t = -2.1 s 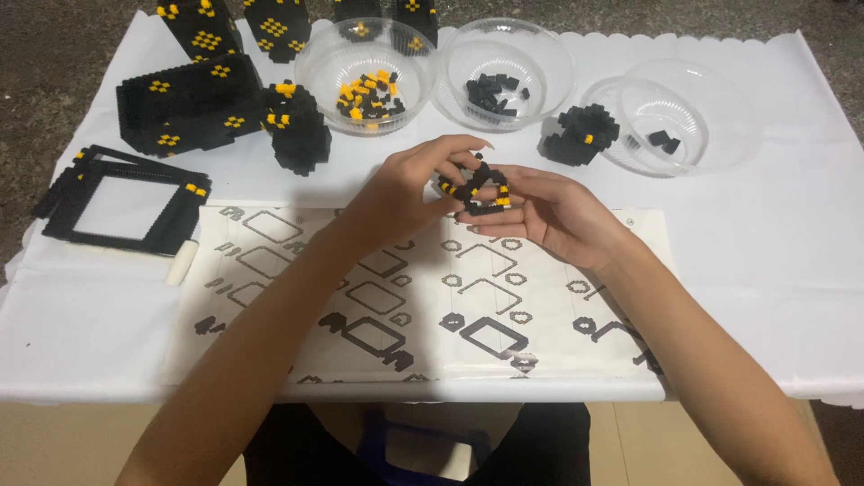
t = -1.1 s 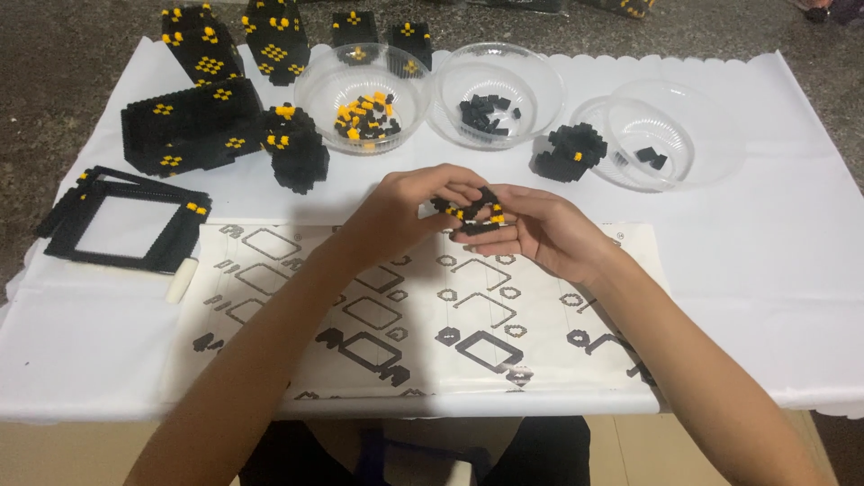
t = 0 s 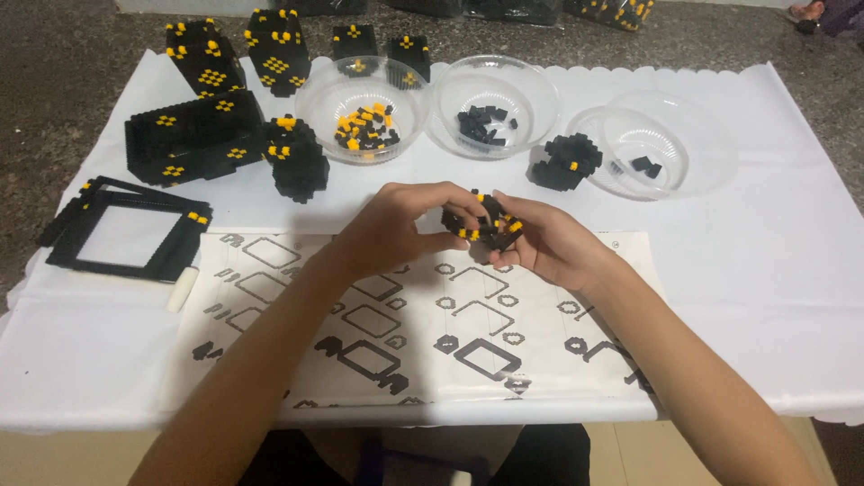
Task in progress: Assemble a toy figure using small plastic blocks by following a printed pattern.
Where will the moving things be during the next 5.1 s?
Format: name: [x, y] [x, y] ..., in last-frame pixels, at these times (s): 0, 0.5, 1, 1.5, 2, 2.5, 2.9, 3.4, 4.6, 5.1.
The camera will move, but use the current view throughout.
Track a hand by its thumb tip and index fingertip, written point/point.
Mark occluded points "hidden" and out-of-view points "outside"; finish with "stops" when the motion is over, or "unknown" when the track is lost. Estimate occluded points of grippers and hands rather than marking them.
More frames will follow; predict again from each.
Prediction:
small black and yellow block ring: [483, 223] [481, 220] [468, 205] [470, 205] [473, 209] [467, 217] [466, 204] [462, 184] [456, 181] [450, 182]
black block body with yellow dot: [567, 161] [567, 161] [567, 161] [567, 161] [567, 161] [567, 161] [567, 161] [580, 163] [501, 201] [505, 195]
left hand: [465, 244]/[484, 215] [462, 240]/[480, 216] [458, 228]/[475, 203] [465, 234]/[483, 206] [471, 236]/[486, 208] [477, 255]/[485, 188] [474, 238]/[470, 171] [461, 222]/[462, 151] [460, 226]/[463, 150] [460, 216]/[456, 154]
right hand: [497, 193]/[470, 215] [499, 194]/[473, 208] [509, 197]/[465, 204] [509, 196]/[466, 182] [506, 199]/[475, 183] [490, 205]/[471, 192] [515, 187]/[501, 189] [555, 184]/[616, 167] [483, 239]/[503, 175] [496, 220]/[495, 180]

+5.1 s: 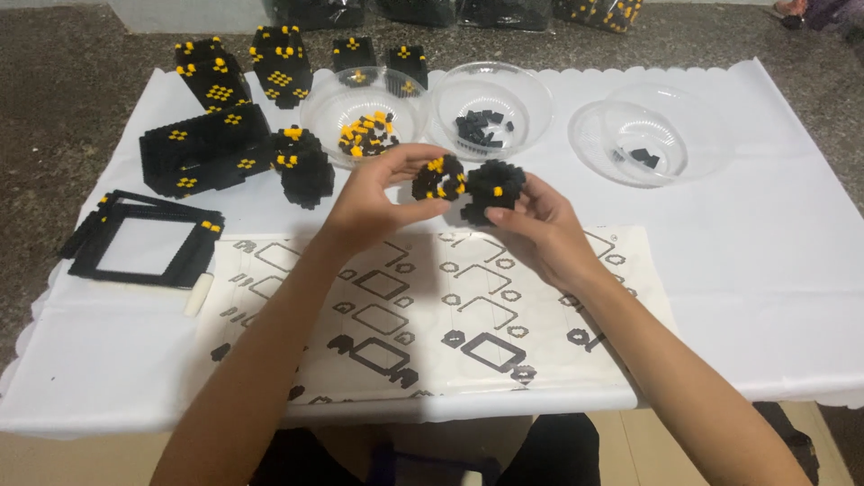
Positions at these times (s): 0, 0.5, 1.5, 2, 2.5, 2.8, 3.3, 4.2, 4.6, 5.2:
small black and yellow block ring: [439, 180] [426, 200] [425, 200] [425, 198] [425, 200] [425, 202] [425, 200] [431, 199] [436, 196] [423, 198]
left hand: [449, 211]/[444, 153] [434, 218]/[437, 176] [426, 222]/[427, 174] [410, 224]/[423, 168] [397, 206]/[432, 185] [414, 216]/[438, 183] [410, 220]/[437, 174] [441, 213]/[444, 176] [445, 209]/[447, 174] [419, 211]/[432, 182]
right hand: [483, 215]/[482, 177] [484, 205]/[491, 174] [490, 203]/[497, 177] [491, 200]/[499, 174] [490, 198]/[497, 172] [490, 197]/[495, 175] [494, 195]/[498, 174] [490, 197]/[494, 177] [488, 195]/[493, 175] [479, 209]/[507, 162]

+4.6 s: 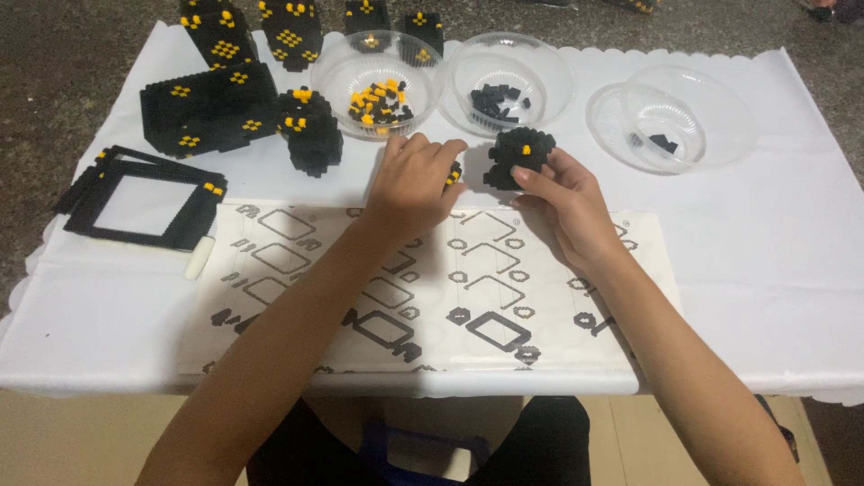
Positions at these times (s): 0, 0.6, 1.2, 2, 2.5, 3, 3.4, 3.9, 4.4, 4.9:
small black and yellow block ring: [448, 173] [437, 173] [440, 173] [438, 171] [440, 169] [434, 169] [433, 169] [426, 171] stops
left hand: [457, 187]/[461, 150] [431, 186]/[447, 157] [423, 190]/[446, 161] [435, 196]/[452, 145] [451, 189]/[438, 134] [435, 188]/[438, 134] [437, 189]/[444, 150] [438, 194]/[441, 151] [437, 198]/[440, 150] [414, 189]/[438, 162]
right hand: [507, 173]/[511, 153] [495, 188]/[526, 140] [500, 183]/[534, 138] [495, 187]/[518, 148] [492, 191]/[514, 153] stops

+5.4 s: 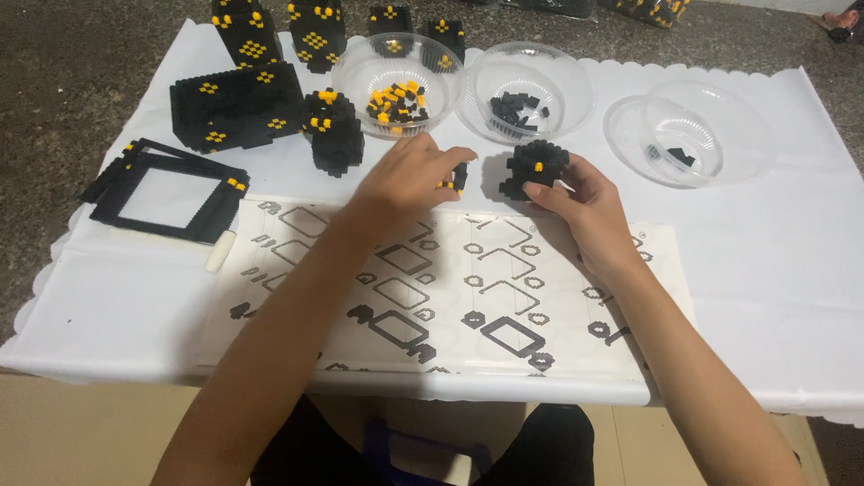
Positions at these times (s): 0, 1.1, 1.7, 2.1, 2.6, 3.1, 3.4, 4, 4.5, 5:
black block body with yellow dot: [535, 169] [523, 178] [509, 186] stops
left hand: [451, 192]/[468, 159] [477, 171]/[486, 152] [501, 188]/[511, 153] [498, 183]/[511, 159] [503, 188]/[516, 158] [500, 195]/[507, 140] [495, 194]/[507, 151] [493, 192]/[510, 155] [319, 142]/[340, 66] [309, 130]/[324, 75]
right hand: [518, 190]/[530, 159] [505, 193]/[514, 165] [496, 208]/[506, 173] [496, 205]/[504, 176] [497, 206]/[503, 180] [500, 209]/[503, 174] [498, 210]/[504, 170] [493, 207]/[500, 165] [513, 199]/[506, 172] [515, 199]/[507, 174]

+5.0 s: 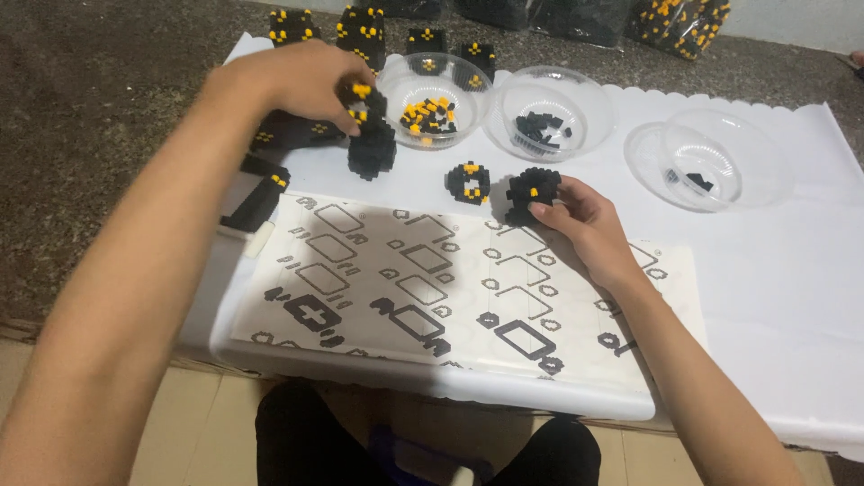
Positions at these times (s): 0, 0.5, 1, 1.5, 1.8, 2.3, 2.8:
black block body with yellow dot: [532, 196] [532, 195] [528, 198] [530, 196] [530, 195] [528, 201] [522, 211]
small black and yellow block ring: [362, 104] [311, 167] stops
left hand: [351, 133]/[367, 85] [314, 190]/[318, 146] [321, 193]/[325, 148] [323, 193]/[322, 147] [320, 179]/[314, 146] [518, 213]/[531, 181] [509, 215]/[524, 190]
right hand: [536, 207]/[530, 184] [520, 208]/[523, 181] [525, 217]/[520, 177] [532, 220]/[531, 178] [526, 219]/[530, 176] [521, 232]/[532, 196] [517, 237]/[524, 202]

